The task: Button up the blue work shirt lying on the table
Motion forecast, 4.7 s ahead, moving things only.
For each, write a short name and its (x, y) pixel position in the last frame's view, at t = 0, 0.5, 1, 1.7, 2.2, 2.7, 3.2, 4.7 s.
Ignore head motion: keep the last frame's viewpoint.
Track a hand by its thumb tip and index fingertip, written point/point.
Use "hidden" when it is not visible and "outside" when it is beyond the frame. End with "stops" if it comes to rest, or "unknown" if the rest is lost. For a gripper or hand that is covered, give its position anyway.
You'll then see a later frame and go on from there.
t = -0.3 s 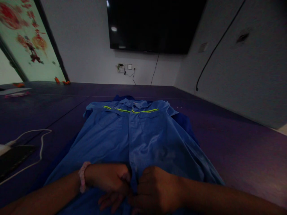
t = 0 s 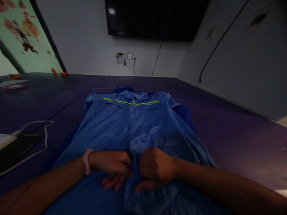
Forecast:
left hand: (131, 180)/(118, 191) (131, 208)/(120, 204) (130, 201)/(119, 202) (129, 200)/(120, 201) (134, 206)/(122, 202) (129, 203)/(123, 199) (130, 198)/(122, 198) (134, 102)/(132, 101)
right hand: (136, 201)/(146, 179) (140, 199)/(147, 172) (136, 212)/(146, 206) (135, 208)/(145, 203) (132, 211)/(140, 199) (133, 204)/(140, 198) (132, 197)/(140, 195) (134, 104)/(135, 104)

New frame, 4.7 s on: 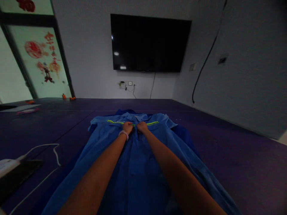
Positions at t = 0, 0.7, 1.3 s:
light blue work shirt with yellow stripe: (135, 161) (136, 156) (135, 155)

